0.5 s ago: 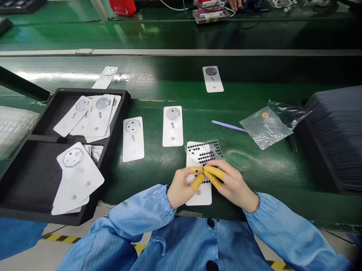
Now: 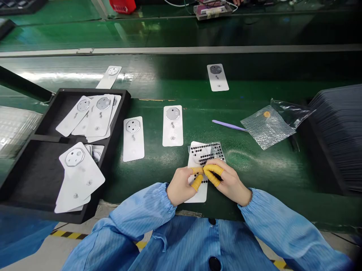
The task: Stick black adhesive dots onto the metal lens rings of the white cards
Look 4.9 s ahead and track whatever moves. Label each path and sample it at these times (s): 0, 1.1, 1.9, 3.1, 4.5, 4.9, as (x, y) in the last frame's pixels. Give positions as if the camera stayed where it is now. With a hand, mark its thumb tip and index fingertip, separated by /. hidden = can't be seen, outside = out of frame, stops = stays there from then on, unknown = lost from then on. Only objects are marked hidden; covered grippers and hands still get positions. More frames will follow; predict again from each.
clear sheet of black adhesive dots: (206, 160) (207, 155) (207, 155) (208, 162) (217, 170) (217, 168)
white card with lens ring: (197, 173) (205, 182) (206, 186) (171, 172) (209, 188) (209, 188)
left hand: (201, 178)/(207, 173) (210, 189)/(198, 156) (212, 192)/(204, 167) (174, 159)/(161, 143) (207, 166)/(209, 165) (206, 167)/(208, 163)
right hand: (209, 174)/(204, 171) (218, 178)/(215, 168) (215, 190)/(203, 173) (210, 182)/(207, 166) (212, 170)/(206, 164) (213, 171)/(208, 160)

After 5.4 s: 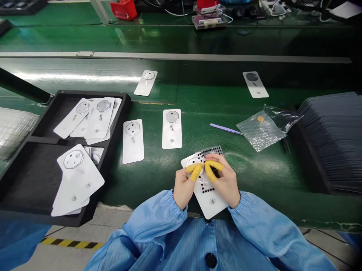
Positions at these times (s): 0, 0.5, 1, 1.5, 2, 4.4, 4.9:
clear sheet of black adhesive dots: (211, 169) (210, 160) stops
white card with lens ring: (205, 186) (204, 191) (202, 198) (206, 196) (207, 192) (137, 138) (130, 138)
white card with lens ring: (256, 84) (256, 84) (256, 84) (256, 84) (256, 84) (292, 70) (292, 56)
right hand: (208, 168)/(204, 165) (220, 165)/(219, 160) (220, 181)/(211, 172) (216, 196)/(210, 181) (213, 195)/(209, 172) (309, 66)/(297, 67) (298, 26)/(288, 29)

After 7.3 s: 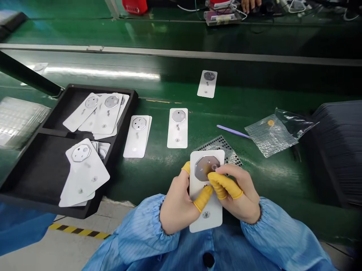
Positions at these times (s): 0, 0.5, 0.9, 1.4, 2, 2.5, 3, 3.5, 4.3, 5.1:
white card with lens ring: (206, 190) (205, 188) (205, 186) (209, 184) (197, 174) (214, 187) (214, 187) (178, 177) (216, 185) (218, 183)
left hand: (212, 189)/(206, 166) (212, 192)/(209, 165) (213, 196)/(210, 169) (216, 197)/(212, 169) (196, 169)/(178, 145) (216, 177)/(215, 172) (217, 174)/(220, 173) (188, 175)/(177, 152) (221, 193)/(218, 179) (223, 194)/(223, 176)
right hand: (216, 181)/(216, 171) (219, 195)/(209, 179) (216, 194)/(212, 175) (219, 194)/(213, 175) (213, 179)/(216, 156) (227, 180)/(221, 169) (221, 179)/(216, 171) (224, 164)/(220, 160) (229, 188)/(220, 175) (228, 196)/(220, 177)

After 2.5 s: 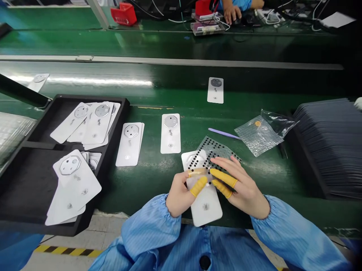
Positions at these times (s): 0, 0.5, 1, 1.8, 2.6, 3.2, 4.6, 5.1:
white card with lens ring: (201, 189) (201, 189) (169, 184) (205, 189) (207, 187) (206, 189) (204, 181) (127, 143)
white card with lens ring: (215, 90) (215, 90) (215, 90) (215, 90) (215, 90) (215, 90) (215, 90) (256, 90)
left hand: (208, 180)/(208, 175) (208, 176)/(212, 175) (180, 180)/(169, 158) (213, 195)/(210, 182) (215, 196)/(214, 178) (216, 197)/(210, 176) unknown
right hand: (219, 181)/(212, 172) (214, 181)/(207, 174) (216, 166)/(212, 162) (220, 189)/(209, 178) (219, 198)/(210, 180) (214, 195)/(208, 172) (203, 178)/(202, 162) (251, 96)/(257, 92)

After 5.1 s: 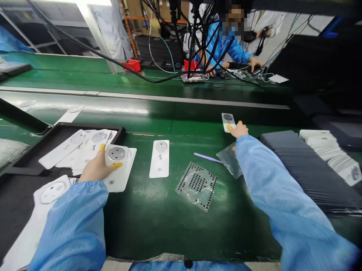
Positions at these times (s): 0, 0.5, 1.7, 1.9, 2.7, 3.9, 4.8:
white card with lens ring: (229, 123) (230, 121) (183, 222) (183, 222) (162, 217) (151, 204) (180, 218)
left hand: (122, 160)/(108, 147) (131, 171)/(130, 161) (191, 206)/(193, 205) (192, 209)/(194, 207) (164, 211)/(152, 185) (152, 197)/(149, 180) (186, 212)/(191, 207)
right hand: (227, 127)/(232, 124) (220, 119)/(220, 118) (201, 213)/(195, 206) (195, 209)/(189, 203) (197, 201)/(195, 196) (197, 211)/(193, 196) (193, 210)/(187, 200)

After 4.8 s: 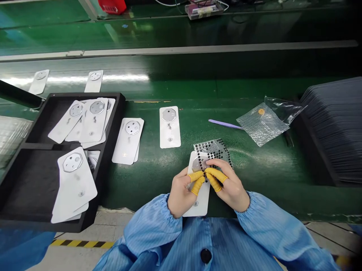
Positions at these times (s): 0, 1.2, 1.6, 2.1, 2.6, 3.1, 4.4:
white card with lens ring: (197, 184) (205, 189) (206, 190) (206, 193) (129, 142) (125, 142) (125, 142)
left hand: (204, 179)/(209, 175) (205, 193)/(204, 182) (207, 196)/(204, 193) (212, 194)/(206, 180) (125, 141)/(128, 130) (217, 176)/(210, 169) (181, 138)/(176, 135)
right hand: (211, 177)/(205, 169) (209, 178)/(205, 175) (210, 184)/(205, 178) (208, 187)/(199, 169) (214, 175)/(210, 162) (216, 177)/(210, 169) (212, 175)/(207, 171)

